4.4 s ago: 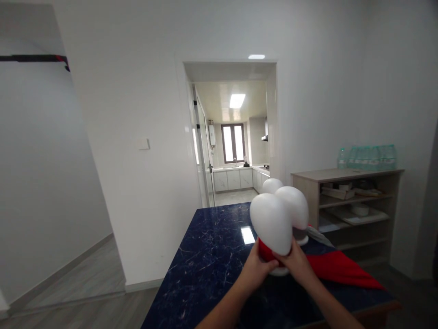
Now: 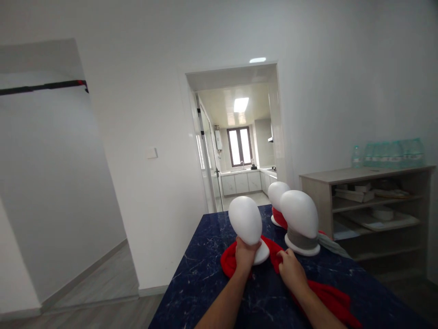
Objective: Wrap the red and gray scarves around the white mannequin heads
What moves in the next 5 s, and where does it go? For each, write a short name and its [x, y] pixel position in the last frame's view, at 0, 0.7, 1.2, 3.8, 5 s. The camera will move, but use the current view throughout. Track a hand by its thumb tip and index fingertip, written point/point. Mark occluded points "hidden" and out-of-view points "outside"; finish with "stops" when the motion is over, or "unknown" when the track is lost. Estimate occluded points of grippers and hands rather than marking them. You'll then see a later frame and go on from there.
white foam mannequin head: [247, 227] [199, 215] [199, 218] stops
white foam mannequin head: [300, 220] [300, 220] [300, 220] [299, 220] [266, 237]
deep red knit scarf: [275, 257] [261, 248] [258, 250] [227, 244] [227, 244]
gray scarf: [311, 241] [311, 241] [311, 241] [305, 239] [326, 262]
left hand: [260, 243]/[241, 231] [208, 227]/[200, 223] [205, 230]/[198, 226] [243, 257]/[245, 260] [271, 257]/[253, 238]
right hand: [285, 263]/[277, 258] [287, 263]/[279, 262] [285, 265]/[277, 260] [303, 243]/[312, 229] [283, 257]/[284, 256]

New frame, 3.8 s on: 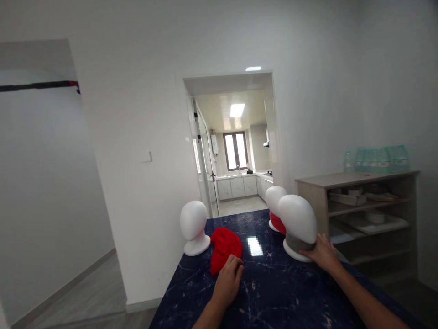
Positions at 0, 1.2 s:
white foam mannequin head: [298, 225] [265, 242]
gray scarf: [303, 244] [325, 267]
left hand: [242, 265]/[245, 269] [271, 264]/[252, 244]
right hand: [302, 248]/[310, 233] [283, 264]/[284, 262]

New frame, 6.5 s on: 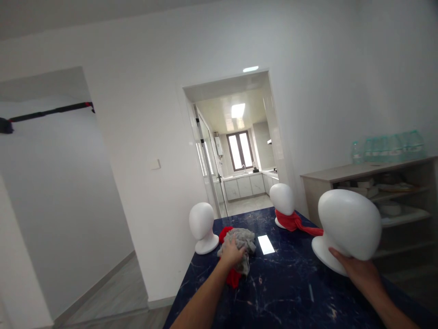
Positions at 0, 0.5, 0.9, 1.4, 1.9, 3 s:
white foam mannequin head: [348, 229] [291, 235] [200, 248] [193, 249] stops
left hand: [246, 248]/[237, 237] [278, 298]/[259, 255] [213, 265]/[206, 259] [204, 262]/[198, 260] [187, 277]/[171, 264] [276, 276]/[277, 278]
right hand: [332, 247]/[340, 242] [286, 260]/[294, 248] [272, 297]/[255, 267] [290, 283]/[276, 267] [291, 281]/[279, 263] unknown

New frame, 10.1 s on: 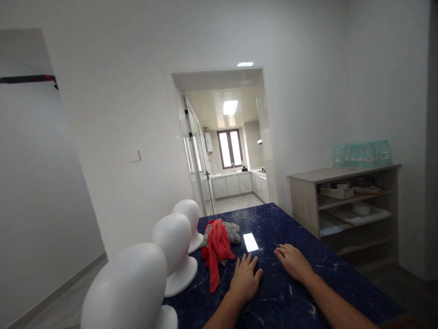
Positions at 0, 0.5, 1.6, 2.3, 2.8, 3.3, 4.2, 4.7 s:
white foam mannequin head: [128, 293] [128, 293] [128, 293] [212, 247] [247, 228] [247, 232] [248, 238] [248, 238]
thin coral-red scarf: [218, 246] [218, 246] [218, 246] [218, 246] [218, 246] [218, 246] [218, 243] [211, 234]
right hand: [275, 251]/[275, 249] [276, 251]/[275, 249] [278, 253]/[275, 249] [279, 253]/[275, 249] [279, 253]/[276, 249] [280, 254]/[276, 250] [280, 254]/[275, 250] [291, 233]/[287, 231]

